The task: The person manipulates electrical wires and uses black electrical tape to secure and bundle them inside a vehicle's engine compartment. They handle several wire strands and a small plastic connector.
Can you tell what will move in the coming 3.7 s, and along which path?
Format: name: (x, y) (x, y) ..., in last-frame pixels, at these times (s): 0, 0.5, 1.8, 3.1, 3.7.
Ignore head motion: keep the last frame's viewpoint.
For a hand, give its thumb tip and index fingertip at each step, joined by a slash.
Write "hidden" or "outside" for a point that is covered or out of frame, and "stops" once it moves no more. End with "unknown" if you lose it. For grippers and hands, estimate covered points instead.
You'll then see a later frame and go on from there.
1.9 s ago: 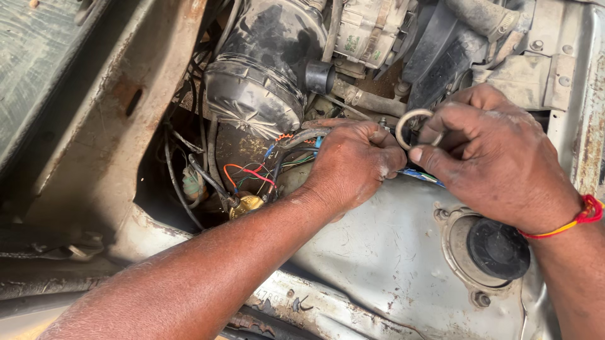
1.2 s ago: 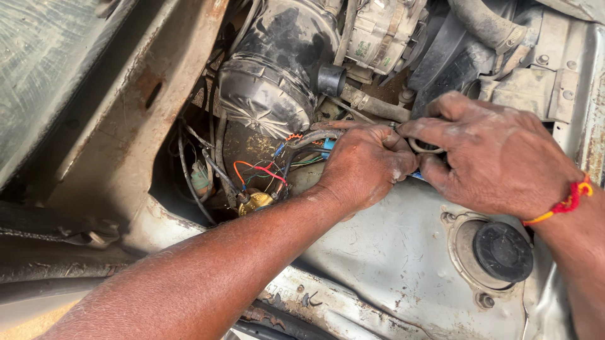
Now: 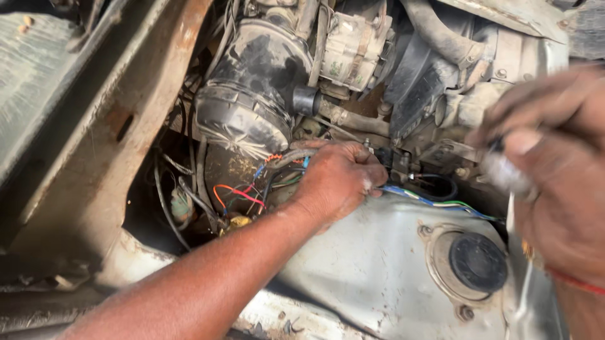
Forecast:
black electrical tape roll: (505, 170) (483, 191) (488, 192) (488, 198) (488, 199)
left hand: (384, 172)/(379, 177) (379, 177)/(378, 176) (371, 202)/(375, 189) (379, 199)/(377, 192) (376, 193)/(380, 188)
right hand: (518, 135)/(514, 142) (490, 172)/(479, 173) (495, 172)/(482, 174) (492, 177)/(481, 178) (494, 178)/(483, 179)

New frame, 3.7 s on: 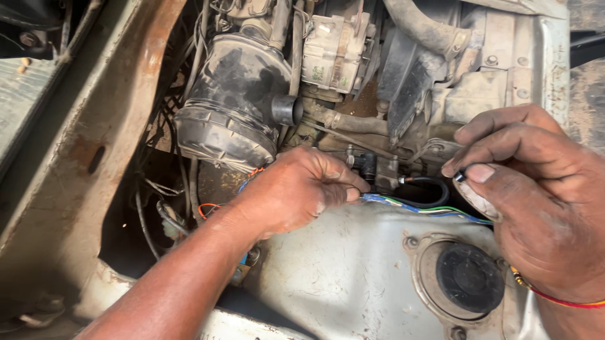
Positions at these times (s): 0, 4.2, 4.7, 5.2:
bundle of multicoloured wires: (210, 210) (235, 185) (238, 197) (218, 197)
left hand: (358, 198)/(364, 191) (242, 172)/(245, 163) (263, 188)/(234, 185) (251, 166)/(235, 160)

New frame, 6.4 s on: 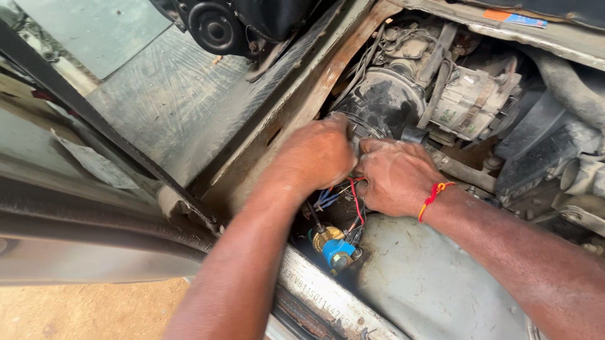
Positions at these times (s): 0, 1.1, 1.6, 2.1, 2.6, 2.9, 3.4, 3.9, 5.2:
black electrical tape roll: hidden (389, 144) (392, 162) (396, 148) (391, 144) (391, 144) (403, 141) hidden hidden
bundle of multicoloured wires: (338, 191) (348, 135) (354, 139) (354, 135) (352, 138) (352, 139) (345, 137) (350, 151) (343, 153)
left hand: (343, 150)/(337, 139) (325, 124)/(327, 118) (337, 125)/(342, 117) (337, 128)/(340, 122) (334, 131)/(335, 128) (331, 132)/(333, 128) (325, 132)/(327, 125) (335, 142)/(337, 138) (335, 162)/(322, 160)
right hand: (365, 187)/(364, 173) (371, 169)/(353, 136) (370, 149)/(352, 130) (370, 138)/(367, 137) (369, 148)/(363, 111) (373, 155)/(381, 145) (374, 161)/(372, 121) (355, 160)/(368, 156) (352, 159)/(355, 155)

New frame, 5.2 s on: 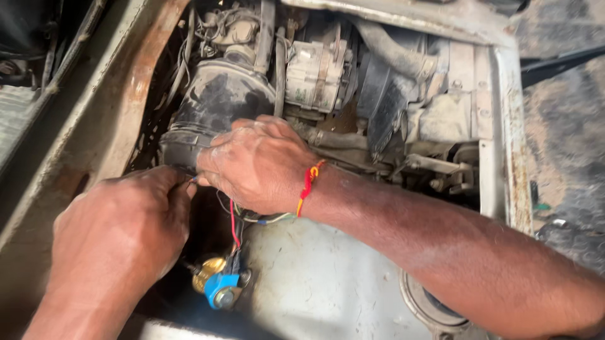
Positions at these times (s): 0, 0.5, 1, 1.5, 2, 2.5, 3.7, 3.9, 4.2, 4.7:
black electrical tape roll: hidden hidden (274, 156) (275, 131) (277, 292) (274, 283) hidden hidden hidden (286, 227)
bundle of multicoloured wires: (197, 179) (220, 185) (220, 169) (211, 172) (206, 188) (211, 214) (216, 204) (219, 196) (227, 199) (232, 193)
left hand: (189, 193)/(175, 194) (199, 200)/(192, 201) (181, 185)/(170, 195) (178, 208)/(176, 196) (161, 232)/(162, 218) (172, 283)/(167, 264) (184, 287)/(173, 234) (189, 279)/(184, 230) (202, 256)/(188, 257) (194, 262)/(192, 249)
right hand: (207, 185)/(215, 177) (226, 186)/(236, 175) (229, 122)/(220, 124) (264, 16)/(221, 88) (305, 181)/(242, 205) (212, 308)/(248, 199) (231, 303)/(221, 245) (222, 297)/(218, 225) (230, 290)/(236, 221) (237, 248)/(257, 192)

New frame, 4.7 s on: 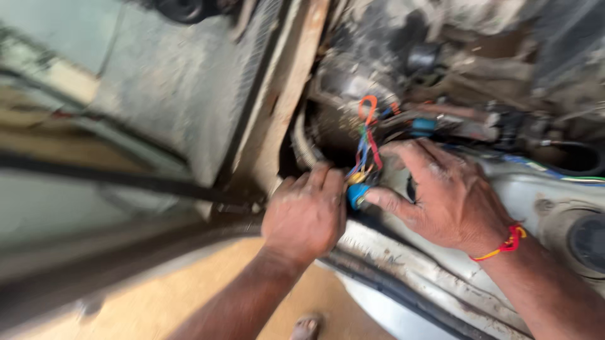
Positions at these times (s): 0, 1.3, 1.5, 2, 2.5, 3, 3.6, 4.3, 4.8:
black electrical tape roll: (411, 187) (390, 192) (385, 176) (380, 208) (385, 206) (376, 193) (374, 198) (371, 208) (360, 203)
bundle of multicoloured wires: (365, 146) (349, 120) (346, 123) (351, 135) (354, 134) (357, 137) (360, 148) (352, 146) (353, 145)
left hand: (338, 196)/(336, 186) (335, 148)/(332, 147) (334, 151)/(331, 149) (337, 172)/(334, 160) (338, 169)/(336, 158) (337, 176)/(339, 157) (342, 181)/(344, 168) (340, 174)/(339, 165) (341, 172)/(340, 166)
right hand: (373, 197)/(389, 152) (461, 131)/(383, 144) (413, 140)/(385, 131) (402, 173)/(378, 174) (410, 195)/(387, 188) (391, 175)/(373, 171) (383, 181)/(372, 179) (382, 197)/(375, 197) (374, 201)/(367, 200)

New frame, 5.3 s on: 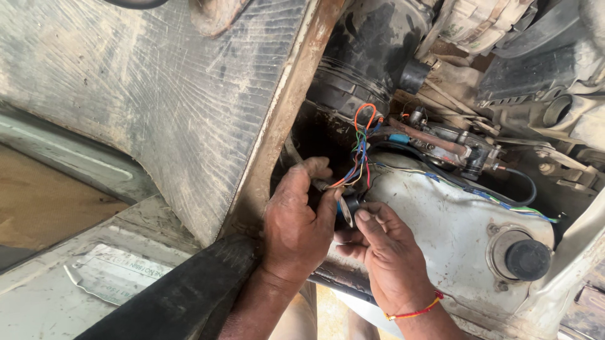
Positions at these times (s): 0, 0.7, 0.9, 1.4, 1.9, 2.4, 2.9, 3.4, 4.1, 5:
black electrical tape roll: (349, 210) (351, 190) (344, 174) (348, 196) (359, 204) (336, 153) (360, 178) (383, 202) (365, 197) (323, 152)
bundle of multicoloured wires: (358, 162) (365, 161) (365, 161) (367, 162) (363, 161) (351, 176) (352, 177) (355, 154) (358, 159) (351, 174)
left hand: (333, 189)/(325, 165) (335, 185)/(324, 151) (335, 189)/(321, 148) (336, 187)/(341, 172) (334, 182)/(337, 176) (330, 184)/(326, 180) (336, 186)/(328, 165) (334, 184)/(333, 176) (339, 185)/(338, 181) (340, 185)/(333, 184)
right hand: (365, 214)/(352, 212) (360, 192)/(349, 184) (357, 190)/(344, 183) (357, 195)/(346, 193) (361, 221)/(357, 208) (326, 150)/(351, 150) (315, 145)/(342, 137) (368, 194)/(378, 179) (356, 206)/(363, 200) (326, 166)/(340, 147)

